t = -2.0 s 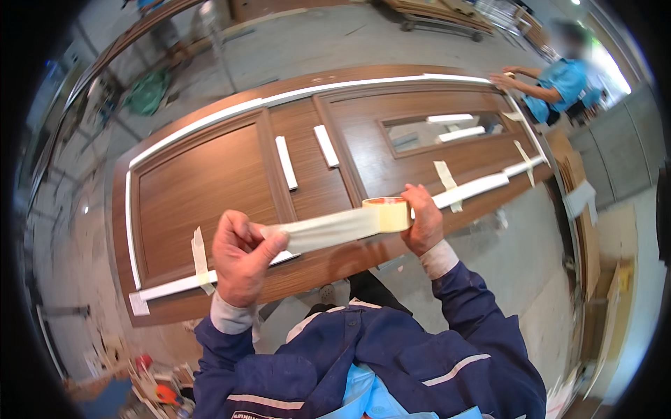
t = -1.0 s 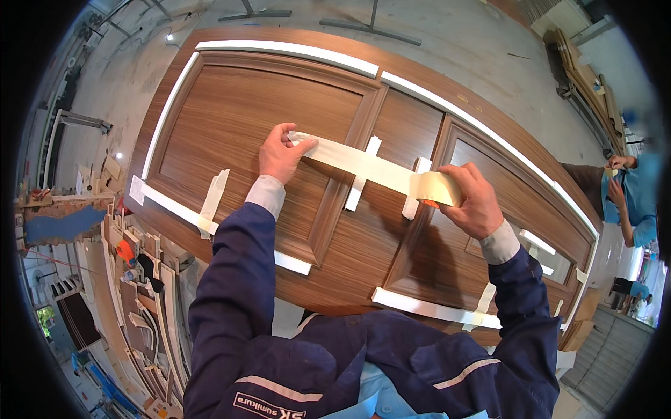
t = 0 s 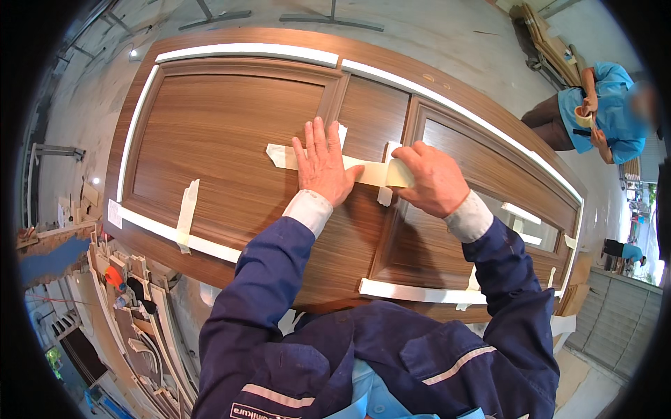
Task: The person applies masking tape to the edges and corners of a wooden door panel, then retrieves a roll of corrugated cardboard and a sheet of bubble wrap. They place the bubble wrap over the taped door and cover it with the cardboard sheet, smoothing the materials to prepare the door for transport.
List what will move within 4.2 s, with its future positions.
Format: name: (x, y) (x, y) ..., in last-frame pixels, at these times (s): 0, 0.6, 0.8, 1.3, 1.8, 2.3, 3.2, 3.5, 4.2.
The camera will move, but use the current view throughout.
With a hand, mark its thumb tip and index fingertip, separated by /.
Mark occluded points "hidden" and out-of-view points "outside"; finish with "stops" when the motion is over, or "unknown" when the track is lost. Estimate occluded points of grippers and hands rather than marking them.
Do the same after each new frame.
roll of masking tape: (401, 173) (386, 174) (389, 176) (421, 183) (429, 196) (441, 195) (496, 227) (512, 237) (374, 306)
left hand: (359, 164)/(331, 121) (364, 177)/(360, 141) (373, 211)/(371, 172) (374, 212)/(373, 174) (393, 181)/(385, 165) (398, 182)/(388, 172) (421, 184)/(414, 180) (433, 229)/(437, 194) (373, 308)/(373, 281)
right hand: (399, 187)/(400, 158) (389, 191)/(387, 160) (392, 192)/(389, 160) (420, 199)/(417, 174) (433, 193)/(433, 188) (433, 195)/(451, 192) (494, 189)/(497, 193) (527, 228)/(522, 237) (385, 310)/(376, 293)

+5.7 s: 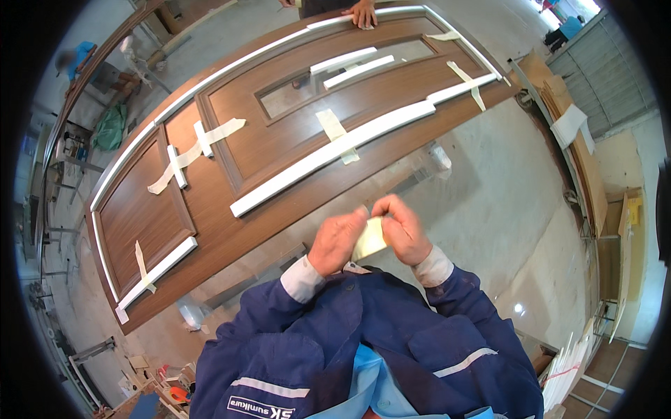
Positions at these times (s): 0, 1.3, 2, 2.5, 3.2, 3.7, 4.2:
roll of masking tape: (370, 239) (366, 122) (397, 99) (396, 96) (368, 68) stops
left hand: (361, 214)/(363, 237) (337, 101)/(346, 105) (364, 50)/(361, 52) (324, 21)/(322, 25) (326, 36)/(322, 40) (330, 47)/(328, 43) (347, 60)/(339, 51)
right hand: (385, 222)/(378, 213) (370, 146)/(382, 120) (393, 106)/(397, 87) (391, 105)/(399, 87) (364, 73)/(372, 64) (362, 73)/(370, 68) (363, 74)/(373, 62)

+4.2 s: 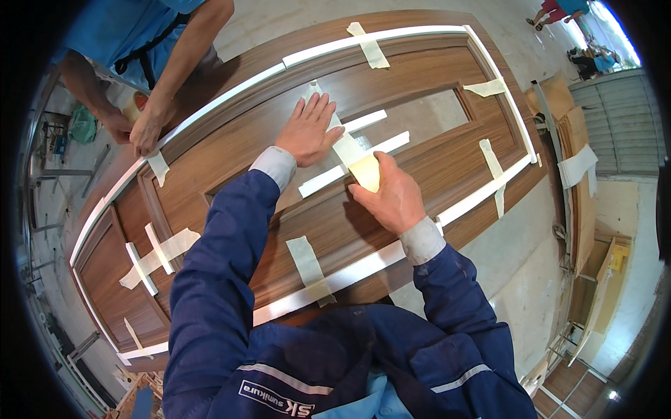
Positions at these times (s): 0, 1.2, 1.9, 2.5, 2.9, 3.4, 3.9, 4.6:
roll of masking tape: (366, 173) (410, 241) (405, 226) (399, 235) (398, 234) (388, 215) hidden hidden
left hand: (340, 129)/(331, 102) (351, 136)/(332, 98) (354, 184)/(365, 153) (369, 219)/(381, 193) (382, 202)/(371, 189) (389, 197)/(376, 183) (384, 193)/(378, 185) (395, 203)/(380, 193)
right hand: (358, 187)/(377, 155) (406, 251)/(427, 212) (398, 235)/(415, 204) (394, 202)/(401, 202) (388, 206)/(398, 202) (395, 208)/(402, 208) (393, 218)/(401, 208) (444, 230)/(450, 218)

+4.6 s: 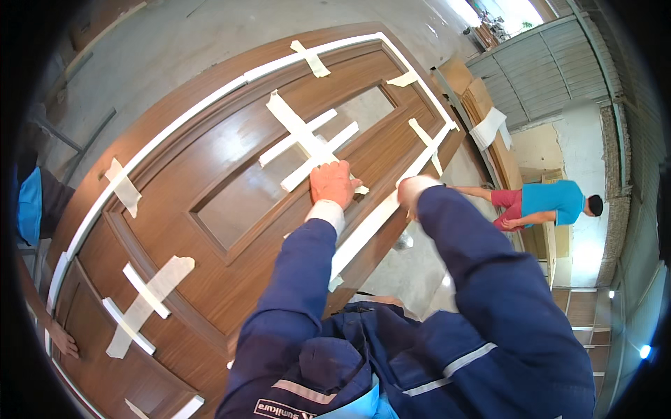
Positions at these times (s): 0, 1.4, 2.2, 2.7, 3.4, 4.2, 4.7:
roll of masking tape: hidden (461, 232) (381, 363) outside outside hidden hidden
left hand: (359, 180)/(344, 176) (449, 130)/(440, 118) (380, 366)/(373, 366) outside unknown
right hand: (404, 190)/(404, 182) (463, 221)/(461, 224) (396, 369)/(376, 363) outside outside unknown

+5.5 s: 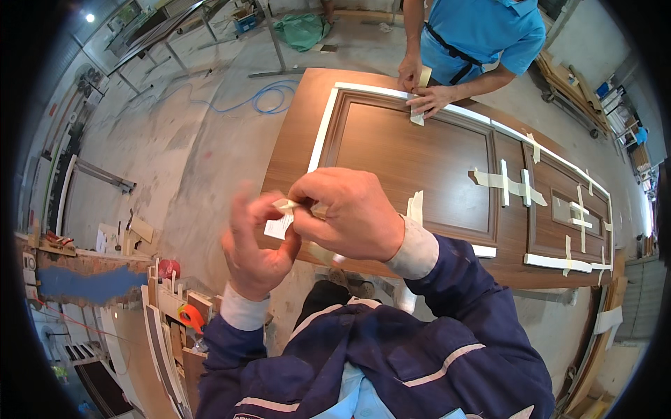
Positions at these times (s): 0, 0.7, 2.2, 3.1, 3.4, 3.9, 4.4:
roll of masking tape: (312, 211) (278, 172) (298, 136) (297, 135) hidden hidden hidden
left hand: (297, 227)/(261, 190) (273, 188)/(270, 160) (297, 138)/(303, 130) (298, 136)/(303, 131) (304, 137)/(305, 132) (305, 141)/(303, 133) (284, 145)/(284, 146)
right hand: (300, 210)/(301, 201) (365, 128)/(362, 126) (370, 172)/(379, 182) (342, 162)/(357, 153) (320, 144)/(352, 131) (314, 151)/(351, 140) (312, 141)/(344, 125)

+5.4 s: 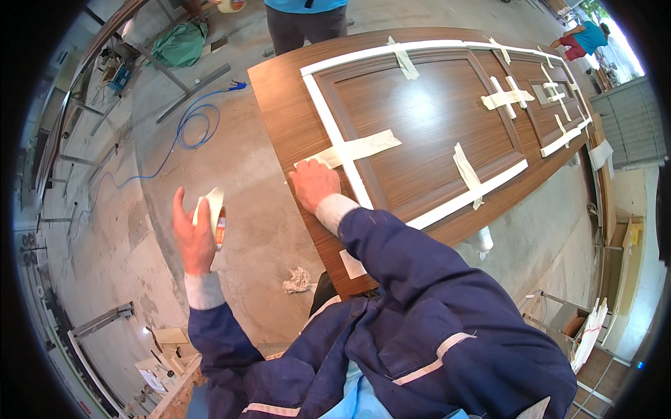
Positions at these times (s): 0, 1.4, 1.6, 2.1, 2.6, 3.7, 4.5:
roll of masking tape: (213, 219) (511, 317) (518, 316) (539, 327) (563, 331) hidden hidden
left hand: (203, 200)/(183, 187) (501, 286)/(494, 272) (493, 251)/(493, 232) (487, 237)/(482, 228) (538, 254)/(535, 247) (575, 210)/(570, 208) (587, 145)/(583, 146)
right hand: (288, 181)/(304, 169) (516, 323)/(509, 315) (522, 322)/(512, 319) (540, 329)/(533, 330) (565, 333)/(560, 331) (584, 243)/(582, 245) (585, 134)/(585, 135)

